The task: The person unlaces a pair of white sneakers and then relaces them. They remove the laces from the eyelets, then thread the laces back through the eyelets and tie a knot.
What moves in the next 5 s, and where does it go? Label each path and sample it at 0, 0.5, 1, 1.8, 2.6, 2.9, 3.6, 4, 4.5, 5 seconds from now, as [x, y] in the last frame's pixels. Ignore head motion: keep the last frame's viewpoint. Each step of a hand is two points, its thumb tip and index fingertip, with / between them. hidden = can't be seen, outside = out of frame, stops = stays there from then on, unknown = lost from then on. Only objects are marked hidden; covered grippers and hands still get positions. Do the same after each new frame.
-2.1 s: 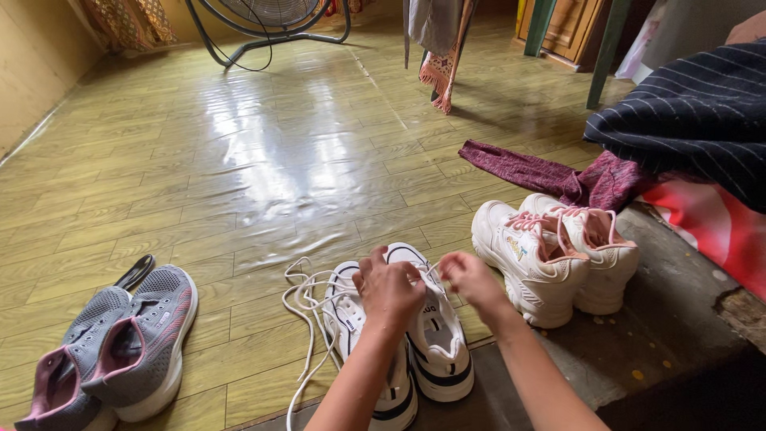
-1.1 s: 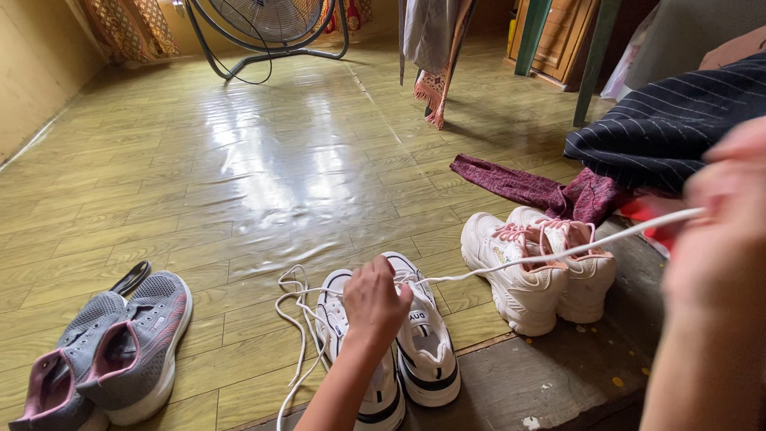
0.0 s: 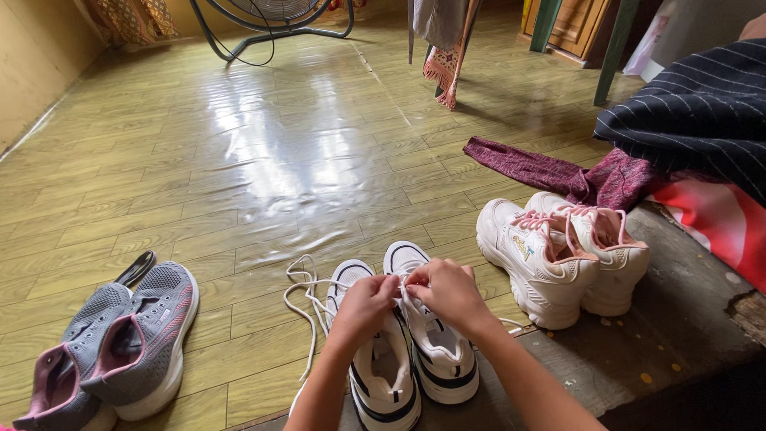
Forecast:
white sneaker with navy trim: [436, 333] [433, 326] [438, 331] [439, 373] [439, 373] [439, 373] [439, 329] stops
white shoelace: [402, 289] [374, 255] [260, 222] [415, 246] [397, 303] [386, 302] [425, 281] [426, 281] [430, 284] [486, 247]
left hand: [399, 279]/[401, 291] [321, 222]/[323, 204] [75, 147]/[64, 101] [285, 222]/[284, 212] [364, 172]/[413, 253] [357, 196]/[350, 225] [424, 293]/[416, 294] [426, 292]/[421, 292] [426, 285]/[421, 286] [423, 302]/[397, 253]
right hand: [407, 289]/[410, 285] [443, 264]/[434, 262] [394, 269]/[393, 265] [434, 196]/[407, 230] [403, 325]/[412, 330] [449, 275]/[449, 261] [447, 286]/[439, 290] [446, 289]/[437, 288] [447, 278]/[435, 286] [570, 184]/[563, 195]

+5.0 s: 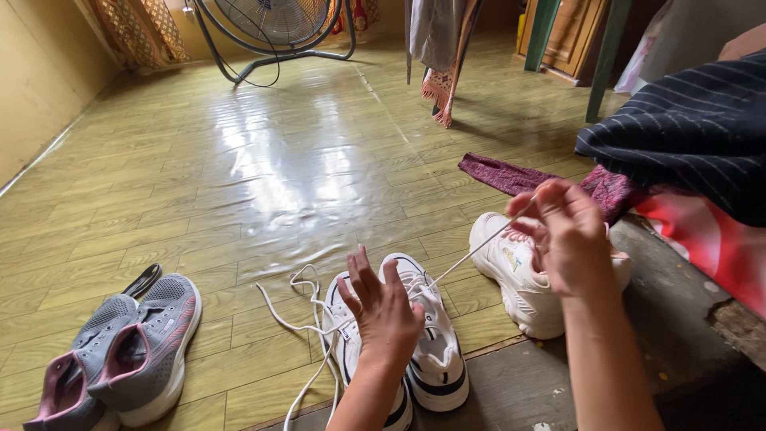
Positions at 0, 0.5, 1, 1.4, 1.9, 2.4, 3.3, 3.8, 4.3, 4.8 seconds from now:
white sneaker with navy trim: [431, 335] [430, 337] [431, 335] [424, 342] [425, 345] [423, 342] [425, 347] [425, 343] [425, 343] [431, 354]
white shoelace: [469, 254] [559, 252] [454, 318] [400, 300] [397, 296] [397, 300] [271, 258] [420, 259] [474, 204] [425, 308]
left hand: [414, 307]/[389, 261] [414, 310]/[377, 268] [411, 311]/[404, 312] [393, 308]/[391, 304] [391, 304]/[391, 304] [393, 305]/[390, 303] [120, 213]/[137, 211] [355, 236]/[370, 229] [468, 205]/[490, 196] [424, 279]/[418, 290]
right hand: [543, 196]/[536, 205] outside [447, 283]/[429, 252] [411, 300]/[414, 296] [402, 300]/[406, 299] [403, 301]/[400, 291] [379, 309]/[385, 298] [445, 197]/[429, 209] [435, 267]/[429, 273] [424, 322]/[427, 294]

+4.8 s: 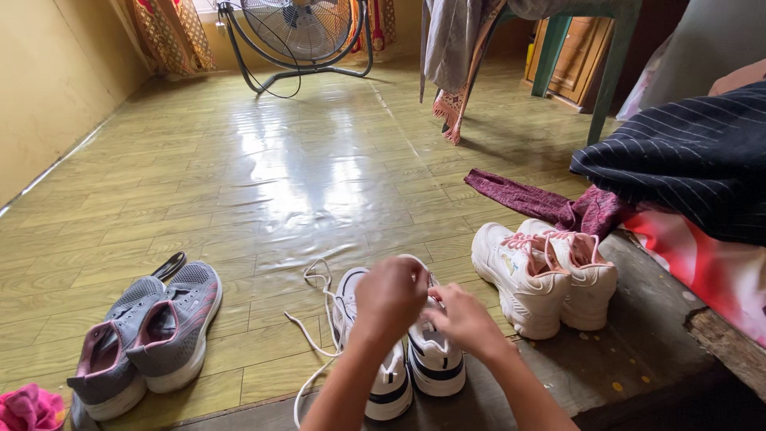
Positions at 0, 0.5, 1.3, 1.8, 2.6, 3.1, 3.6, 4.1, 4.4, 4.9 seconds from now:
white sneaker with navy trim: [431, 341] [439, 333] [436, 333] [436, 329] [433, 326] [427, 330] [428, 327] stops
white shoelace: [427, 293] [434, 291] [434, 295] [477, 255] [422, 288] [409, 293] [409, 292] [370, 255] [350, 259] [404, 276]
left hand: [428, 269]/[422, 279] [433, 297]/[427, 296] [430, 291]/[427, 291] [427, 307]/[406, 263] [421, 308]/[412, 306] [409, 300]/[405, 303] [399, 288]/[395, 294] [294, 213]/[314, 215] [283, 210]/[304, 217] [315, 250]/[318, 239]
right hand: [425, 312]/[429, 288] [446, 296]/[436, 294] [447, 293]/[438, 295] [552, 207]/[546, 204] [438, 276]/[437, 271] [415, 297]/[419, 293] [420, 290]/[413, 283] [441, 276]/[434, 272] [401, 284]/[400, 277] [415, 244]/[404, 255]

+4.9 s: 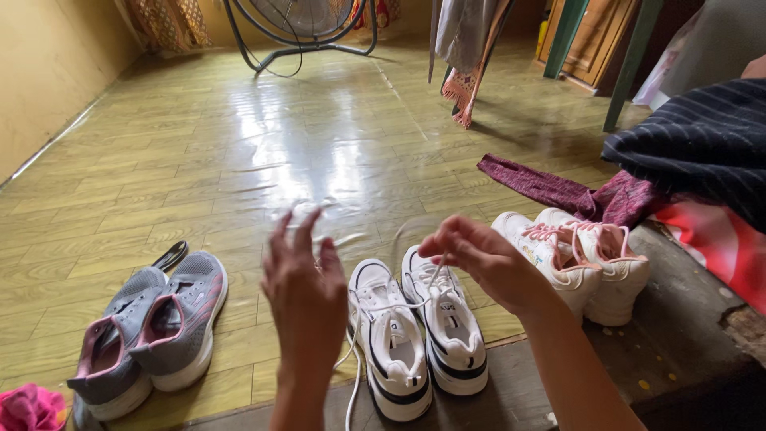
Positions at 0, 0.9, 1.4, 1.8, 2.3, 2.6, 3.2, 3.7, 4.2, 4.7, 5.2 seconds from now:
white shoelace: [433, 273] [461, 282] [455, 279] [455, 281] [462, 282] [520, 260] [500, 281] [492, 317] [479, 317] [452, 299] [456, 288]
left hand: [339, 244]/[341, 231] [458, 257]/[453, 261] [456, 287]/[452, 290] [454, 286]/[448, 295] [450, 312]/[416, 251] [446, 320]/[410, 254] [430, 298]/[408, 301] [461, 257]/[469, 255] [462, 315]/[463, 313] [446, 329]/[431, 331] [455, 308]/[443, 302]
right hand: [447, 239]/[433, 250] [467, 285]/[467, 280] [470, 288]/[463, 285] [467, 289]/[462, 284] [490, 273]/[481, 276] [639, 210]/[628, 217] [616, 221]/[603, 223] [488, 289]/[480, 271] [479, 316]/[480, 324] [451, 288]/[445, 292] [462, 310]/[469, 292]

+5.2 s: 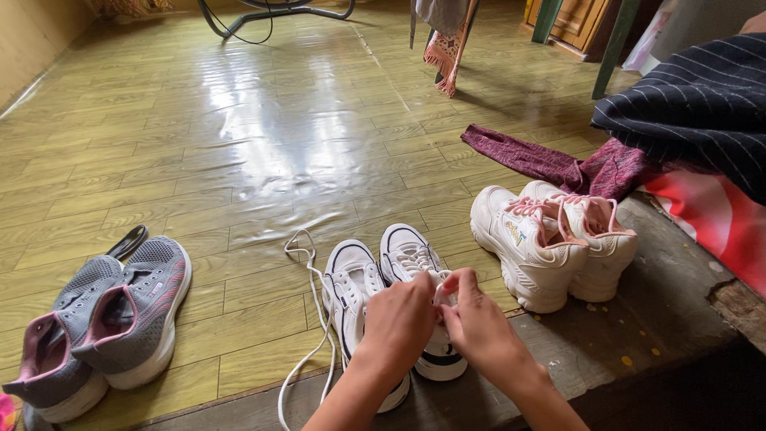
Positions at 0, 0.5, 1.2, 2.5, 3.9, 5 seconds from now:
white sneaker with navy trim: [429, 304] [429, 302] [445, 264] [471, 261] stops
white sneaker with navy trim: [356, 306] [356, 306] [356, 306] [377, 328] [390, 321] [395, 313]
white shoelace: [436, 285] [431, 278] [459, 237] stops
white shoelace: [318, 302] [318, 302] [318, 302] [314, 315] [328, 213] [319, 205]
left hand: [436, 303]/[422, 297] [424, 307]/[427, 305] [451, 289]/[441, 275] [326, 359]/[320, 361] [373, 273]/[375, 268] [389, 274]/[386, 267]
right hand: [444, 305]/[451, 284] [425, 364]/[446, 291] [444, 323]/[468, 304] [387, 383]/[409, 355] [411, 260]/[414, 257] [399, 263]/[400, 254]

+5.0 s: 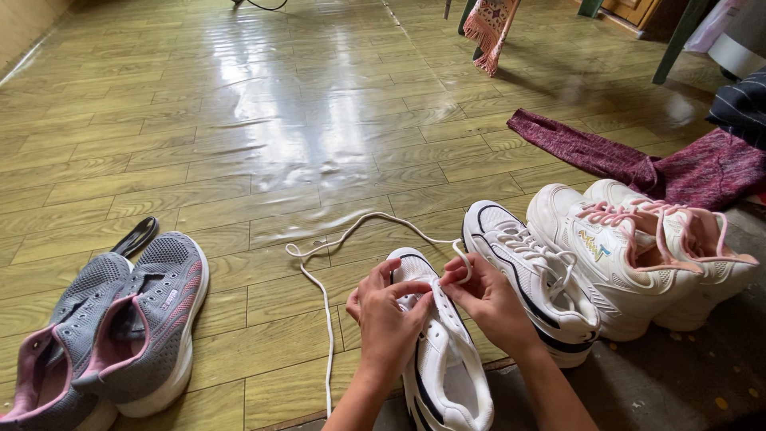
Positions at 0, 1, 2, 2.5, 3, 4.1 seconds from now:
white shoelace: [359, 221] [365, 222] [342, 233] [328, 269] stops
left hand: [434, 300]/[430, 289] [428, 297]/[421, 292] [413, 327]/[396, 284] [412, 310]/[377, 309] [404, 317]/[378, 314] [387, 293]/[379, 293]
right hand: [445, 285]/[446, 273] [445, 287]/[454, 267] [405, 270]/[398, 271] [404, 300]/[399, 289] [411, 306]/[411, 302] [412, 275]/[411, 271]

